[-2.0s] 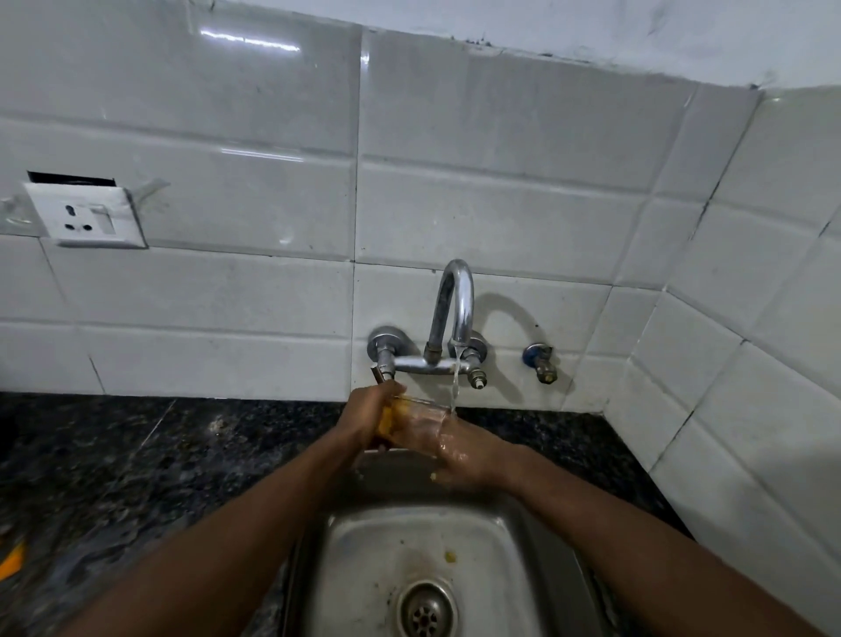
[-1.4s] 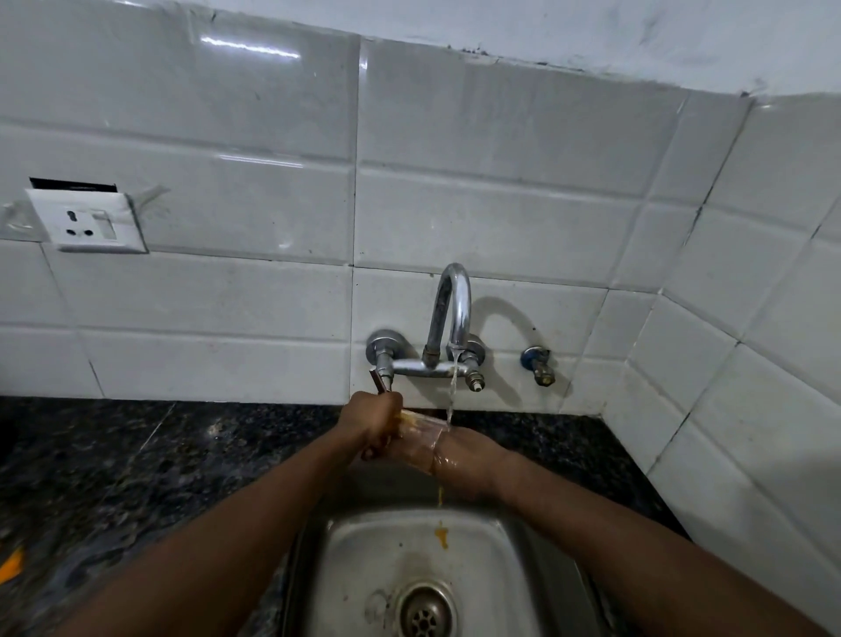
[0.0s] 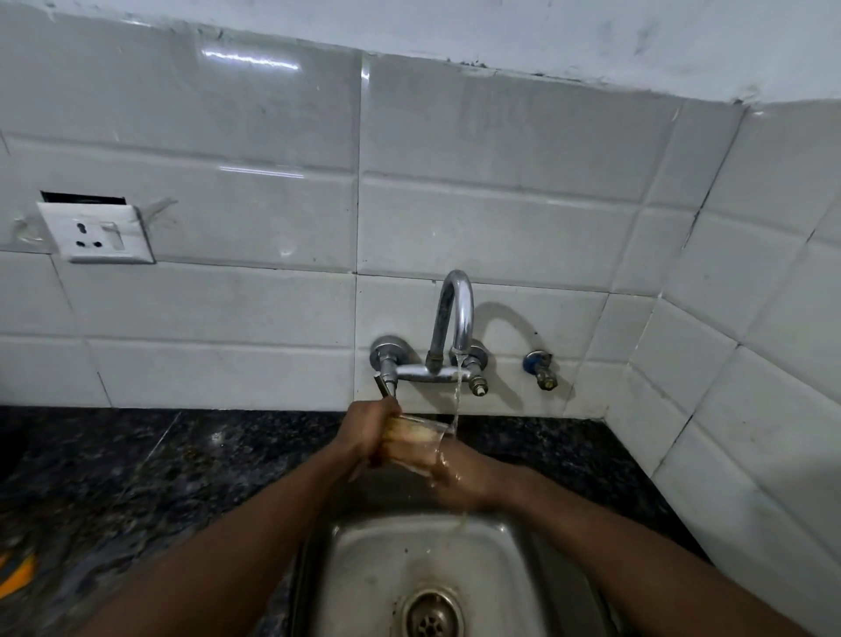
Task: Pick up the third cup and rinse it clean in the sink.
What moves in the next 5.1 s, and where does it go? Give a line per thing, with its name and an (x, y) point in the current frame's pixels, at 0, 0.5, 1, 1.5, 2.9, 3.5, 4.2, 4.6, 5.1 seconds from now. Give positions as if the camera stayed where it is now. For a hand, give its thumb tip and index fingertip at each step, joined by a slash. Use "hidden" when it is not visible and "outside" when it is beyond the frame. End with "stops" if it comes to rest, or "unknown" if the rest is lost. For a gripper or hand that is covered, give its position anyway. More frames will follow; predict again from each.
clear drinking glass: (414, 443) (416, 439) (419, 432) (415, 429) (407, 421) (435, 426) (435, 423) (434, 428) (445, 422)
left hand: (395, 405)/(400, 423) (401, 400)/(405, 419) (405, 391)/(409, 410) (399, 390)/(402, 404) (388, 380)/(398, 412) (405, 426)/(437, 456) (417, 371)/(404, 382) (412, 379)/(404, 392) (443, 375)/(439, 388)
right hand: (406, 469)/(388, 449) (397, 474)/(382, 449) (424, 398)/(423, 425) (426, 390)/(414, 408) (415, 379)/(415, 413) (419, 399)/(438, 419) (417, 448)/(439, 406) (435, 449)/(437, 396) (441, 444)/(439, 403)

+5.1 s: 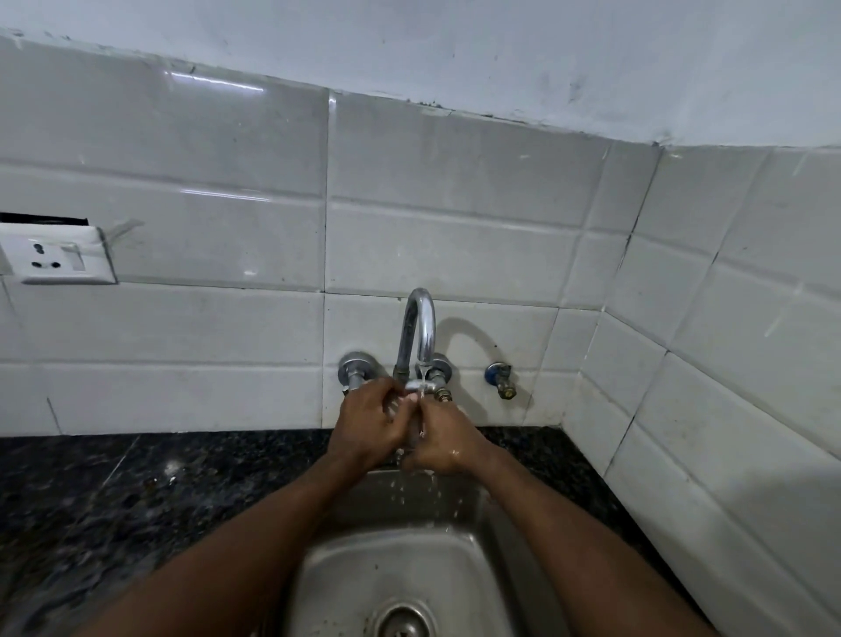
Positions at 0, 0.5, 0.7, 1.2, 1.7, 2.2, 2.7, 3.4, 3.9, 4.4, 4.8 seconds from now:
clear drinking glass: (411, 431) (410, 440) (420, 443) (415, 440) (406, 429) (401, 440) (405, 436) (413, 442) (421, 432) (423, 431) (391, 439)
left hand: (409, 386)/(405, 398) (405, 384)/(400, 413) (419, 391)/(415, 412) (370, 392)/(402, 432) (374, 399)/(379, 408) (380, 398)/(389, 421) (391, 382)/(389, 400) (379, 428)/(392, 438) (366, 454)/(380, 465) (396, 406)/(403, 428) (383, 397)/(378, 408)
right hand: (408, 452)/(405, 413) (399, 457)/(407, 406) (398, 469)/(399, 429) (380, 442)/(411, 389) (395, 398)/(421, 391) (382, 454)/(382, 410) (386, 455)/(395, 388) (392, 437)/(428, 412) (397, 421)/(439, 406) (411, 409)/(416, 430) (405, 467)/(382, 429)

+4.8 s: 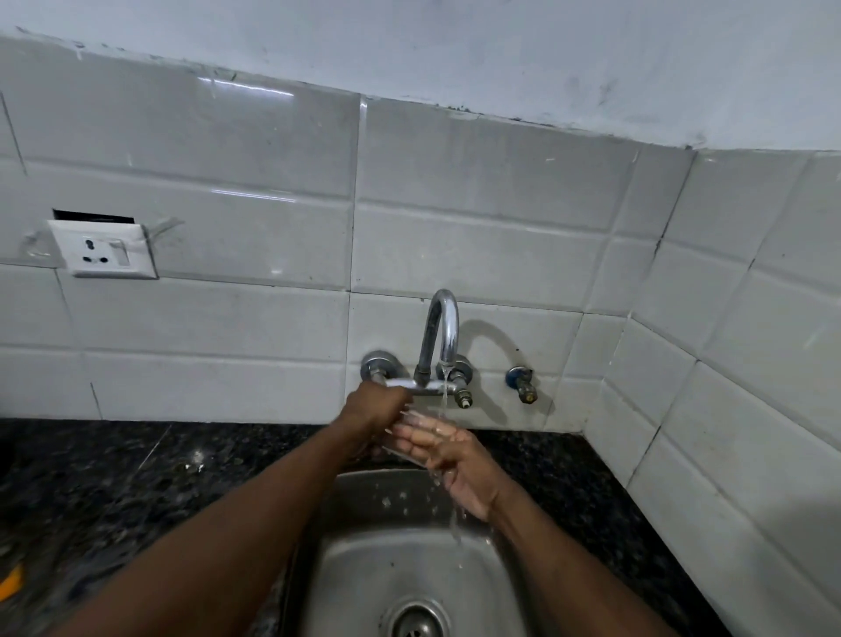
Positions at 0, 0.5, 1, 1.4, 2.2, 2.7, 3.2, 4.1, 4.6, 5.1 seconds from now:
clear drinking glass: (413, 437) (408, 423) (402, 459) (404, 473) (402, 488) (413, 476) (424, 464) (428, 463) (421, 462) (431, 457)
metal tap handle: (374, 378) (374, 378) (374, 378) (374, 378) (374, 378) (374, 378) (374, 378) (374, 378) (374, 378) (376, 396)
left hand: (406, 396)/(400, 406) (387, 396)/(394, 411) (383, 422)/(387, 438) (386, 440)/(391, 457) (381, 452)/(385, 472) (386, 441)/(407, 461) (380, 482)/(392, 492) (437, 409)/(424, 432) (362, 415)/(353, 430) (373, 385)/(375, 405)
right hand: (426, 466)/(404, 427) (428, 456)/(386, 425) (412, 486)/(373, 452) (422, 493)/(378, 470) (428, 493)/(378, 491) (418, 450)/(417, 477) (400, 450)/(424, 458) (450, 445)/(404, 468) (399, 458)/(425, 433) (409, 460)/(427, 422)

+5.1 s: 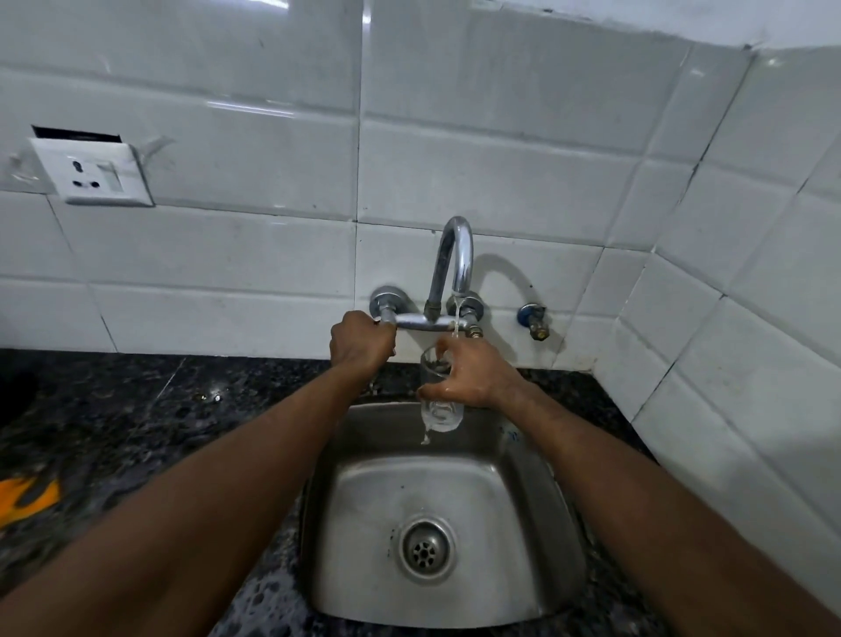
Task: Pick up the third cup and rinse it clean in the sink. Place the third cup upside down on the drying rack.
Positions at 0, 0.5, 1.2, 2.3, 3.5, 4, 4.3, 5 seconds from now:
clear drinking glass: (442, 387) (444, 366) (452, 381) (247, 381) outside outside outside outside
left hand: (382, 318)/(384, 337) (397, 320)/(390, 338) (432, 351)/(433, 364) (176, 378)/(186, 387) outside outside outside outside
right hand: (419, 390)/(437, 355) (421, 366)/(443, 327) (427, 391)/(459, 355) (224, 406)/(266, 355) outside outside outside outside

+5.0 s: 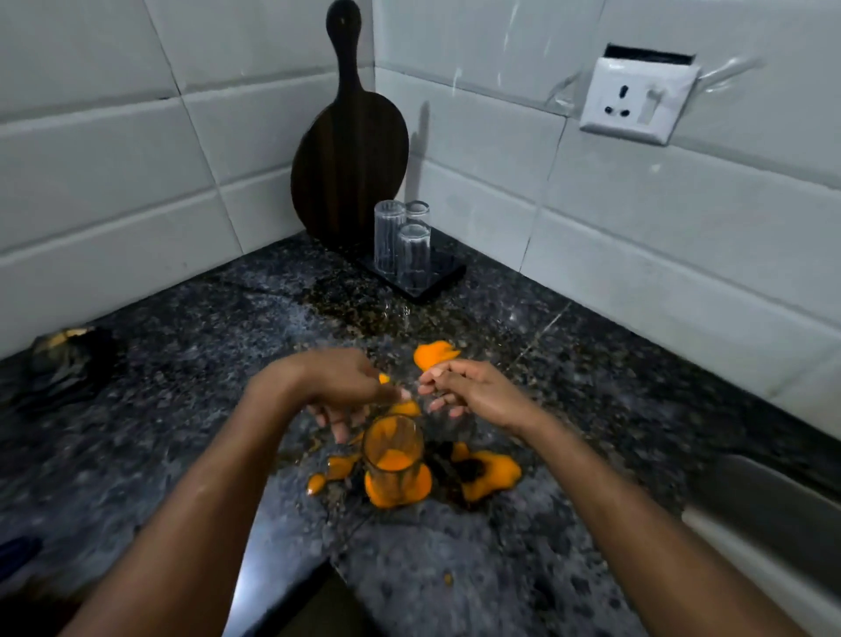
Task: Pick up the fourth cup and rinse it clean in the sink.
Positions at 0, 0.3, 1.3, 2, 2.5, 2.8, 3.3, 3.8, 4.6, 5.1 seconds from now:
clear glass with orange residue: (393, 460) (410, 464) outside outside outside outside outside outside outside outside
left hand: (403, 396)/(371, 414) (387, 416)/(376, 430) outside outside outside outside outside outside outside outside
right hand: (434, 372)/(420, 381) (447, 410)/(436, 416) outside outside outside outside outside outside outside outside

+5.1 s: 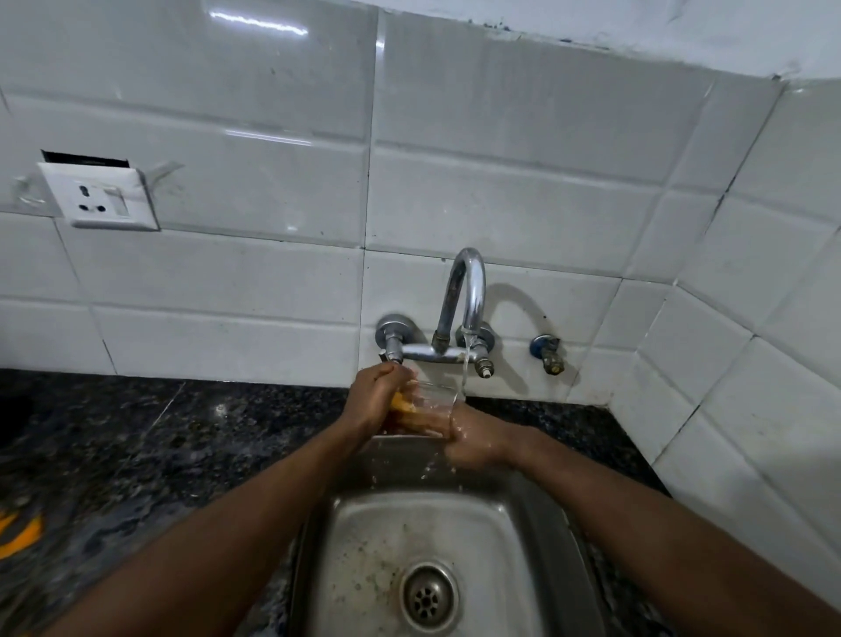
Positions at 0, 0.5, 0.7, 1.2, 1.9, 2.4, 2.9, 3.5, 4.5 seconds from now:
left hand: (408, 370)/(414, 385) (406, 370)/(407, 390) (413, 364)/(416, 378) (408, 377)/(406, 400) (400, 392)/(413, 409) (415, 380)/(425, 398) (396, 388)/(409, 406) (414, 372)/(415, 388) (405, 396)/(432, 422)
right hand: (419, 442)/(391, 417) (418, 437)/(396, 416) (426, 432)/(395, 408) (426, 449)/(384, 417) (414, 392)/(415, 417) (446, 392)/(439, 408) (447, 378)/(433, 402) (446, 368)/(434, 389) (436, 357)/(439, 385)

